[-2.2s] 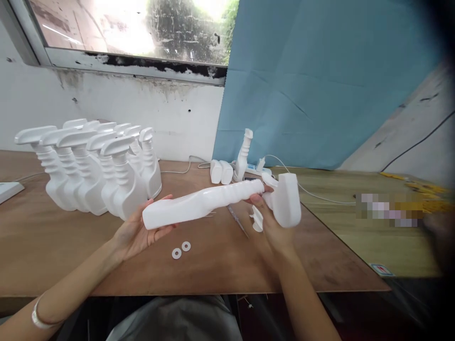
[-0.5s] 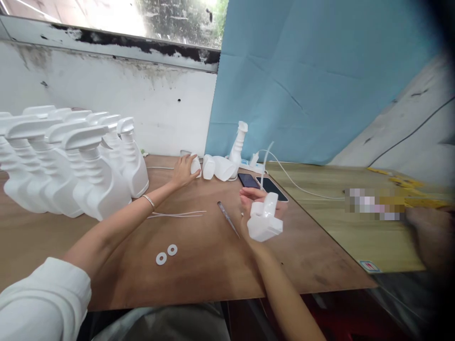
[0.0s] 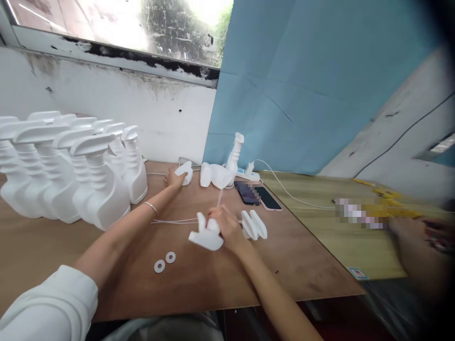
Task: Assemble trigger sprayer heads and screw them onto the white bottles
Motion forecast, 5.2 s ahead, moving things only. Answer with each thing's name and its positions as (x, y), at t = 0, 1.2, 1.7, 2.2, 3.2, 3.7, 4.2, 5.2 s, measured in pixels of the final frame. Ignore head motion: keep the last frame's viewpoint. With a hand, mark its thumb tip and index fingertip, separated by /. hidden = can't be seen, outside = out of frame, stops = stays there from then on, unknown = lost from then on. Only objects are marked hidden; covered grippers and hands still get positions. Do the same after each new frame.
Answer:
white ribbed-neck bottle: (184, 172) (188, 173) (199, 172) (198, 172) (194, 173) stops
white trigger sprayer head: (207, 235) (183, 263) (183, 263) (183, 263) (183, 263) (183, 263) (184, 221) (175, 216)
thin plastic dip tube: (220, 197) (185, 216) (185, 216) (185, 216) (185, 216) (185, 216) (200, 196) (214, 201)
left hand: (187, 173)/(173, 167) (192, 176)/(179, 173) (202, 177)/(198, 166) (201, 181)/(198, 164) (194, 181)/(195, 170) (170, 203)/(173, 197) (173, 213)/(171, 197) (182, 230)/(177, 218)

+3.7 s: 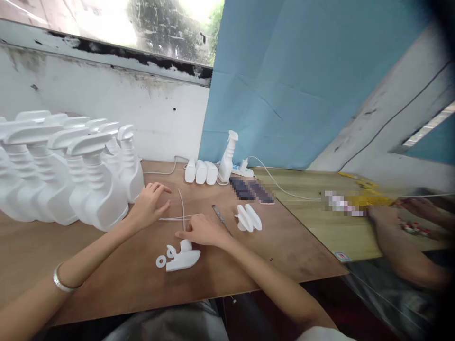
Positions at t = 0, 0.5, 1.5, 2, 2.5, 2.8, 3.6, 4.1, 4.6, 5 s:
white trigger sprayer head: (183, 258) (182, 218) (174, 214) (175, 225) (172, 216) (170, 211) (168, 212) (168, 213) stops
thin plastic dip tube: (183, 209) (198, 193) (212, 196) (175, 209) (135, 217) (135, 217) (135, 217) hidden hidden hidden
slim screwdriver: (220, 218) (220, 218) (220, 218) (217, 208) (213, 197) (211, 190) (183, 220) (196, 203) (195, 205) (194, 207)
white ring washer: hidden hidden hidden (176, 229) (174, 220) (172, 214) (171, 213) (171, 217) stops
left hand: (169, 201)/(172, 195) (173, 210)/(170, 195) (181, 227)/(176, 216) (181, 238)/(177, 223) (180, 229)/(174, 215) (177, 222)/(171, 210) (175, 220)/(168, 212) stops
right hand: (176, 236)/(194, 242) (190, 202)/(189, 207) (185, 208)/(182, 210) (191, 207)/(187, 207) (215, 211)/(213, 211) (207, 193)/(211, 183) (179, 219)/(186, 219) (196, 196)/(204, 199) (195, 201)/(201, 203) (194, 200)/(199, 203)

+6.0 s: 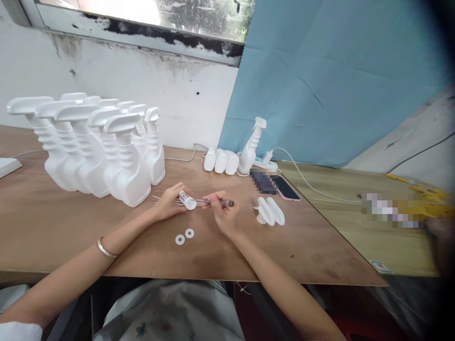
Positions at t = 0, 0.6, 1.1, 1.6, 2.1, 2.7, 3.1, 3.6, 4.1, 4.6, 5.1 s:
white trigger sprayer head: (188, 200) (188, 198) (184, 192) (190, 192) (202, 196) (248, 211) (254, 215) (254, 210) (249, 197) stops
slim screwdriver: (215, 202) (226, 193) (205, 203) (210, 208) (217, 204) hidden hidden hidden hidden (278, 191) (277, 189)
white ring washer: (191, 204) (190, 201) (191, 203) (182, 239) stops
white trigger sprayer head: (265, 211) (265, 211) (265, 211) (265, 211) (265, 211) (265, 211) (268, 208) (265, 205) (257, 193) (261, 198) (261, 198)
white trigger sprayer head: (276, 211) (276, 211) (276, 211) (276, 211) (276, 211) (276, 211) (276, 211) (275, 205) (282, 212) (275, 210) (275, 200)
left hand: (193, 207)/(192, 198) (192, 203)/(191, 196) (190, 197)/(187, 190) (194, 196)/(188, 191) (193, 193)/(198, 196) (196, 200)/(197, 201) stops
right hand: (213, 194)/(209, 198) (222, 186)/(219, 199) (195, 206)/(195, 209) (196, 207)/(189, 199) (210, 205)/(213, 202) (244, 214)/(254, 209) (257, 218)/(265, 217) (260, 212)/(266, 212) (252, 198)/(260, 197) (275, 203)/(282, 201) (278, 203)/(280, 203)

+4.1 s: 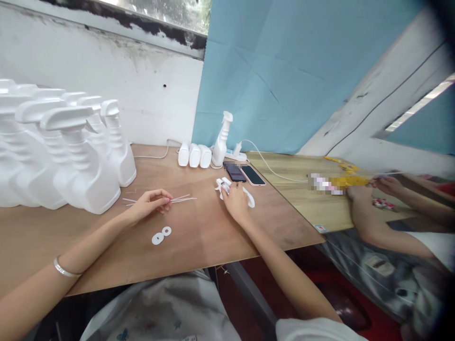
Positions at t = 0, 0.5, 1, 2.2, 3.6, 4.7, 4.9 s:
slim screwdriver: hidden (246, 179) (245, 177) (207, 199) hidden (218, 207) (218, 207)
white ribbed-neck bottle: (95, 180) (95, 180) (95, 180) (95, 180) (160, 234) (131, 187) (149, 165)
white trigger sprayer head: (68, 121) (68, 121) (68, 121) (68, 121) (226, 183) (317, 176) (309, 172)
thin plastic dip tube: hidden hidden hidden hidden hidden (250, 179) (207, 194)
white trigger sprayer head: (249, 197) (242, 196) (243, 187) (238, 186) stops
left hand: (170, 199)/(172, 200) (171, 199)/(171, 200) (171, 200)/(172, 201) (146, 183)/(146, 177) (132, 245)/(129, 221) (117, 192)/(105, 186) (155, 172)/(136, 160)
right hand: (224, 188)/(232, 186) (243, 189)/(249, 187) (246, 189)/(248, 189) (207, 199)/(211, 198) (204, 174)/(207, 179) (326, 167)/(320, 174) (301, 159)/(295, 170)

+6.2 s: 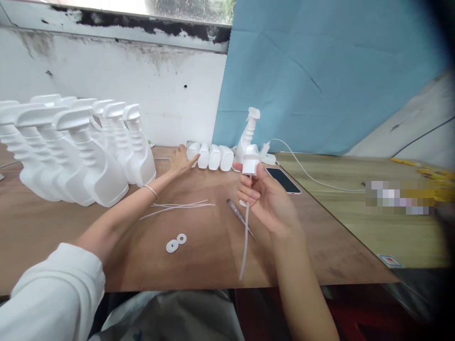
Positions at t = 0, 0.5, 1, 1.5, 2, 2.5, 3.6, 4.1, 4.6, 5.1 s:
slim screwdriver: (240, 217) (240, 217) (240, 217) (240, 217) (240, 217) (240, 217) (240, 217) (240, 217) (240, 217) (229, 206)
white ring washer: (172, 245) (172, 242) (171, 227) stops
white ring washer: (171, 247) (172, 245) (168, 236) stops
white trigger sprayer head: (250, 160) (217, 171) (205, 176) (167, 208) (162, 213) (161, 231) (152, 213) (145, 197) (152, 195) (170, 188)
thin plastic dip tube: (246, 232) (242, 231) (233, 224) (225, 218) (216, 214) (176, 240) (158, 222) (156, 197) (188, 193) (183, 198)
left hand: (198, 156)/(185, 149) (175, 252)/(173, 239) (175, 225)/(174, 221) (174, 208)/(179, 203) (168, 221)/(173, 214) (158, 242)/(172, 236) (148, 235)/(159, 214) (119, 209)/(138, 195) (137, 194)/(152, 190) (169, 183)/(171, 190)
right hand: (258, 161)/(243, 166) (220, 179)/(221, 185) (208, 189)/(209, 186) (184, 212)/(176, 207) (171, 221)/(175, 229) (162, 251)/(185, 252) (157, 227)/(160, 240) (174, 188)/(173, 197) (163, 201)/(159, 197) (231, 217)/(228, 215)

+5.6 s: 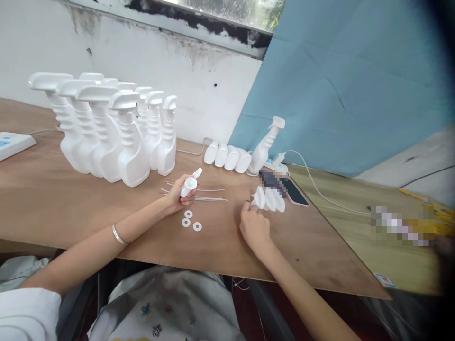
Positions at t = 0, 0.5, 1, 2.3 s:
slim screwdriver: (251, 207) (237, 210) (229, 193) (232, 204)
left hand: (193, 177)/(198, 185) (197, 182)/(200, 189) (198, 183)/(199, 194) (199, 188)/(194, 197)
right hand: (252, 214)/(248, 210) (241, 212)/(242, 214) (221, 200)/(233, 195) (218, 197)/(223, 204)

